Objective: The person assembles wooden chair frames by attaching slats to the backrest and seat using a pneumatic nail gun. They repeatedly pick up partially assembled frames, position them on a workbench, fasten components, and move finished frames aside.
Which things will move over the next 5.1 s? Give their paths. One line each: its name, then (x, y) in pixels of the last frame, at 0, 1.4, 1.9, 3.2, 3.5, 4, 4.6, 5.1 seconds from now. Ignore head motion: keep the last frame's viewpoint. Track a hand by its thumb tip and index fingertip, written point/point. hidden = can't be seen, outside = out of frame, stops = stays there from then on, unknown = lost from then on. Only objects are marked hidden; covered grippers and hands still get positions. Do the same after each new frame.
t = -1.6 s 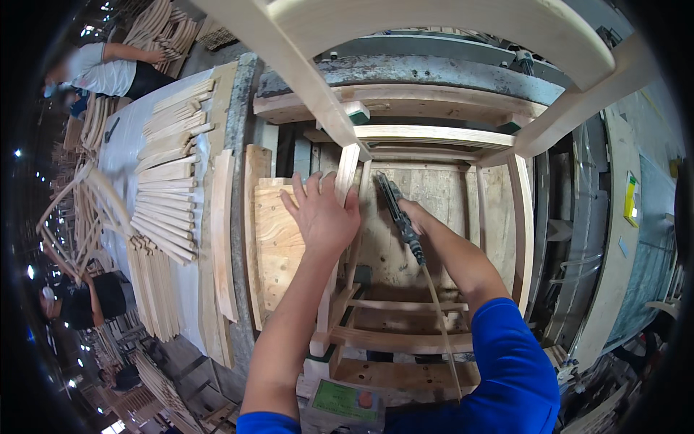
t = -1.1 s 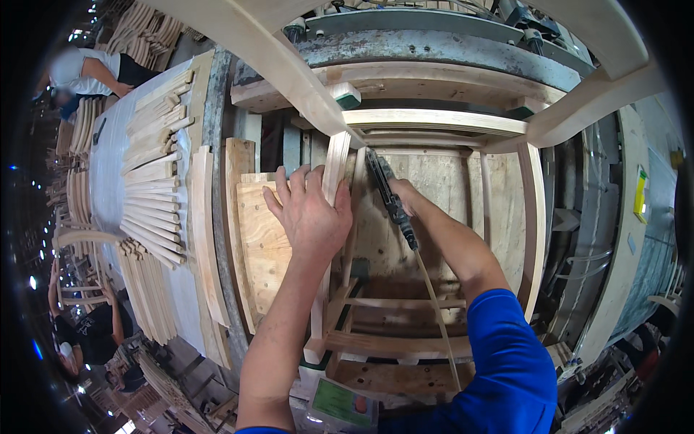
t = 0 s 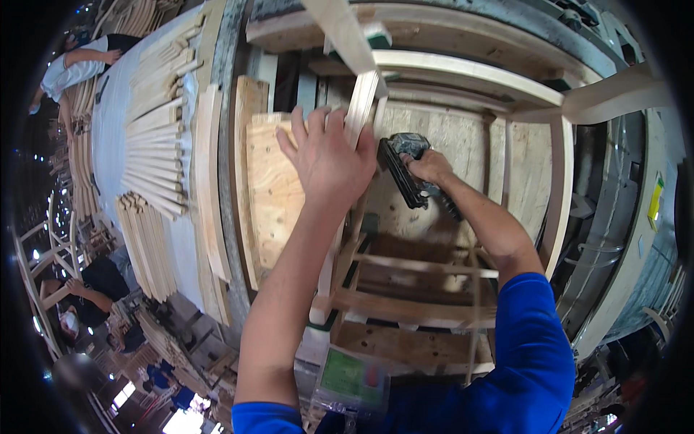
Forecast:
pneumatic nail gun: (410, 168) (475, 161) (477, 158) (480, 203) (494, 206) (560, 344) (602, 332) (596, 338)
wooden chair frame: (455, 119) (470, 111) (469, 109) (451, 141) (466, 140) (476, 76) (500, 93) (531, 116)
left hand: (362, 132)/(339, 112) (361, 130)/(337, 110) (362, 130)/(339, 110) (365, 127)/(344, 105) (368, 122)/(348, 101) (358, 128)/(326, 85) (369, 193)/(331, 151) (378, 195)/(348, 166)
right hand: (401, 157)/(422, 168) (482, 140)/(459, 153) (486, 138)/(466, 148) (458, 226)/(456, 214) (467, 226)/(465, 212) (574, 349)/(593, 340) (596, 337)/(603, 335) (573, 362)/(577, 357)

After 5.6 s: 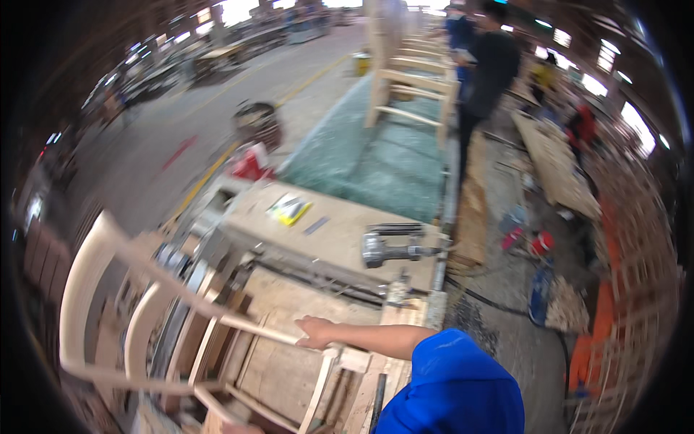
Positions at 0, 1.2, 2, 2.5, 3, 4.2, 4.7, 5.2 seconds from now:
wooden chair frame: (211, 347) (189, 313) (455, 265) (526, 142) (521, 118) (417, 76) (398, 83) (373, 101)
left hand: (236, 424)/(217, 425) outside/(191, 425) unknown
right hand: (298, 342)/(293, 320) (335, 325)/(335, 313) (644, 182)/(645, 113) (578, 207)/(559, 191) (551, 175)/(544, 177) (456, 129)/(458, 129) (422, 108)/(423, 111) (411, 91)/(405, 94)

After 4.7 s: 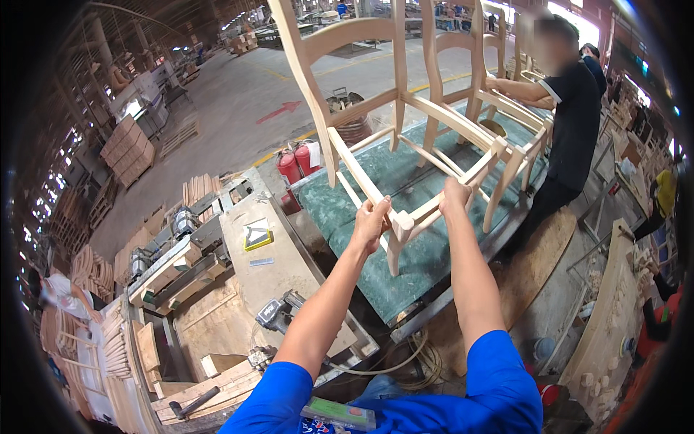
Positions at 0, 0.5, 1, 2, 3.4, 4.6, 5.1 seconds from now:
wooden chair frame: (385, 141) (392, 145) (397, 152) stops
left hand: (389, 197)/(386, 201) (358, 259)/(360, 245) outside unknown
right hand: (449, 180)/(457, 182) (449, 148)/(450, 147) (344, 292)/(348, 287) outside unknown

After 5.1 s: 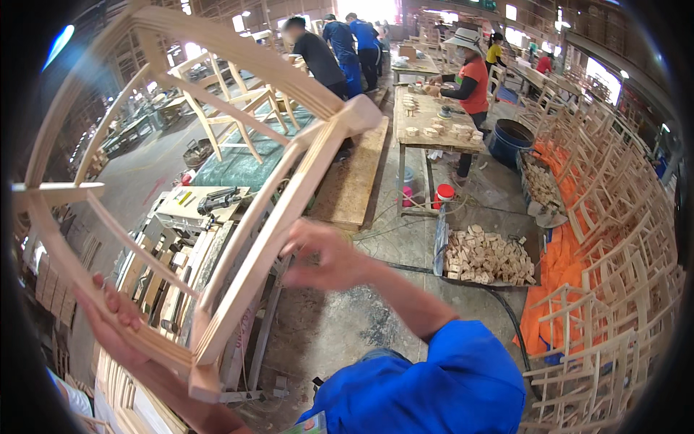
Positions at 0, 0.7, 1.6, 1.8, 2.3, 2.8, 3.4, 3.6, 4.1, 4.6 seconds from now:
wooden chair frame: (163, 184) (105, 225) (115, 236) (114, 237) (125, 245) (138, 264) (139, 270) stops
left hand: (83, 294)/(101, 276) (69, 284)/(77, 275) (109, 279)/(118, 283) (114, 281)/(122, 284) (131, 282)/(133, 286) (150, 306)/(151, 308) (154, 321)/(142, 313) (155, 323)/(140, 316) stops
right hand: (296, 246)/(291, 228) (137, 156)/(142, 158) (146, 213)/(148, 210) (148, 216)/(150, 215) (154, 226)/(159, 225) (169, 250)/(172, 248) (178, 261)/(178, 256) stops

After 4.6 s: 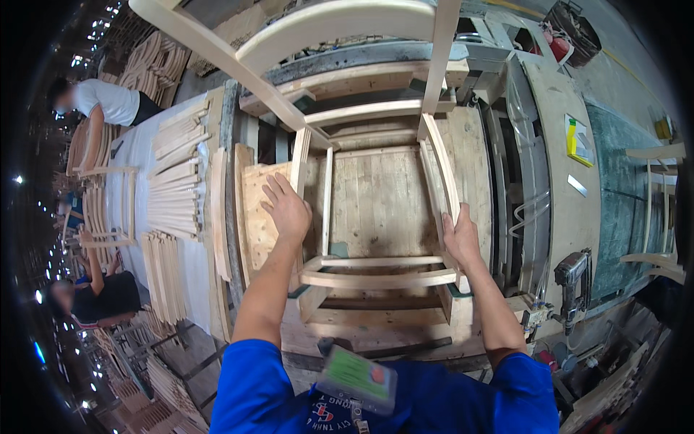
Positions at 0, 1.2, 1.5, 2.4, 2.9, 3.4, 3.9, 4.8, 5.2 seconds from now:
wooden chair frame: (367, 146) (369, 143) (376, 141) (378, 143) (380, 141) (375, 137) (371, 144) (375, 142) (362, 149)
black rubber mallet: (374, 349) (374, 349) (374, 349) (374, 349) (374, 349) (367, 351) (598, 313) (406, 326) (381, 339)
left hand: (302, 203)/(277, 175) (300, 202)/(276, 176) (301, 197)/(279, 172) (297, 198)/(279, 174) (302, 196)/(279, 171) (303, 198)/(279, 173) (373, 258)/(364, 253) (374, 262)/(369, 256) (364, 263)/(359, 256)
right hand: (448, 215)/(457, 206) (482, 249)/(493, 227) (553, 314)/(560, 312) (548, 314)/(555, 317) (544, 317)/(557, 313) (395, 354)/(392, 347) (559, 384)/(554, 372) (428, 364)/(442, 362) (512, 324)/(525, 313)

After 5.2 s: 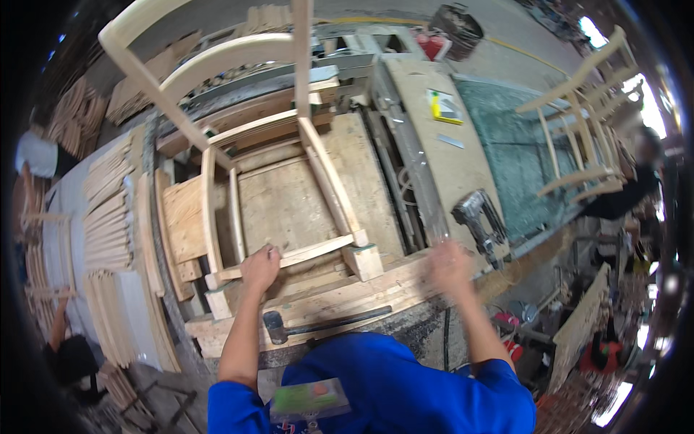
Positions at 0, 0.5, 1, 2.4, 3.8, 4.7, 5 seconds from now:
pneumatic nail gun: (480, 225) (489, 211) (392, 191) (340, 206) (305, 144) (257, 141) (255, 140)
wooden chair frame: (260, 157) (274, 149) stops
left hand: (276, 249)/(272, 248) (321, 240)/(320, 231) (401, 221)/(402, 218) (334, 217)/(355, 211) (270, 157)/(284, 155) (244, 167)/(253, 154) (241, 168)/(251, 154)
right hand: (425, 264)/(434, 250) (487, 216)/(494, 200) (379, 180)/(393, 186) (312, 207)/(330, 207) (294, 171)/(290, 149) (259, 165)/(248, 165) (258, 164)/(243, 165)

